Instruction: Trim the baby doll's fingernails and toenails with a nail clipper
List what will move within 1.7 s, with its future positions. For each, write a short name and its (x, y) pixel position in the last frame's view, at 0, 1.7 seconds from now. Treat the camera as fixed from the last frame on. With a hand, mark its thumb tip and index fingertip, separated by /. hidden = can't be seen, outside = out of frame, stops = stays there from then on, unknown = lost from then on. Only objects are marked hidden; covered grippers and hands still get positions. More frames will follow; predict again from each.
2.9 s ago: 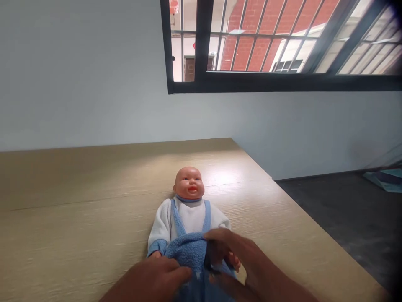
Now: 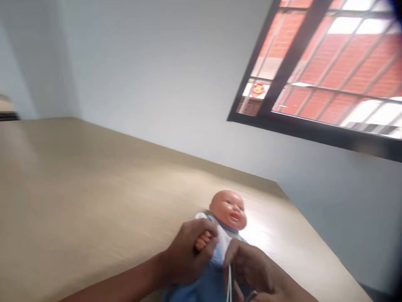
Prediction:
baby doll in blue overalls: (207, 264) (218, 276)
left hand: (216, 239)/(217, 242) (212, 252)/(207, 256)

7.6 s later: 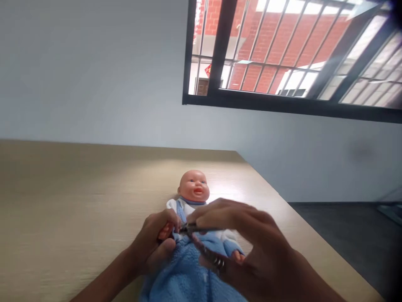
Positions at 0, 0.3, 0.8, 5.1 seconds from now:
metal nail clipper: (200, 241) (232, 236) (253, 226) hidden
baby doll in blue overalls: (190, 253) (208, 270) (225, 289) (213, 252)
left hand: (175, 243)/(176, 236) (155, 287)/(171, 264) (245, 276)/(246, 284) (245, 269)/(238, 265)
right hand: (201, 249)/(194, 233) (233, 247)/(228, 229) (251, 230)/(252, 223) unknown

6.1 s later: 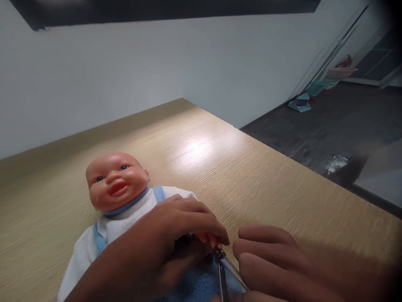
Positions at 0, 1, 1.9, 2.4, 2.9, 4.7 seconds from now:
metal nail clipper: hidden hidden (213, 254) (246, 209) hidden hidden
baby doll in blue overalls: (157, 279) (156, 280) (162, 283) outside outside outside
left hand: (205, 246)/(231, 252) (199, 250)/(213, 241) (202, 249)/(216, 243) outside unknown

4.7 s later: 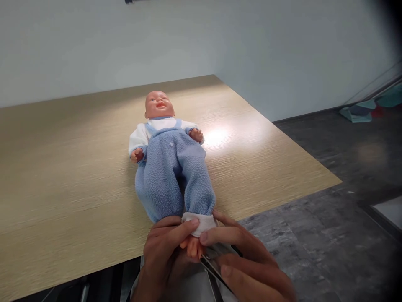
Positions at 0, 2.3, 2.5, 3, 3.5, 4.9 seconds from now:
metal nail clipper: (215, 272) hidden (193, 266) (190, 262) (196, 262) (179, 256)
left hand: (197, 249)/(199, 219) (191, 243)/(201, 221) (192, 242)/(201, 221) (194, 251)/(200, 220) (187, 246)/(202, 221) (187, 255)/(189, 236)

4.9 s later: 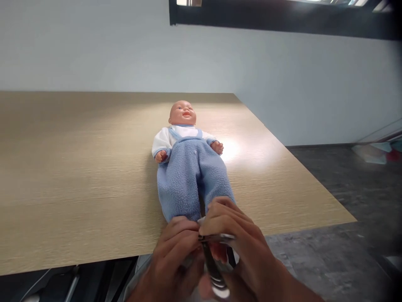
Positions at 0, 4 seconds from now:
metal nail clipper: (214, 256) (203, 272)
baby doll in blue overalls: (190, 162) (184, 168)
left hand: (207, 261)/(207, 243) (194, 240)/(202, 230)
right hand: (196, 284)/(204, 255) (209, 264)/(207, 287)

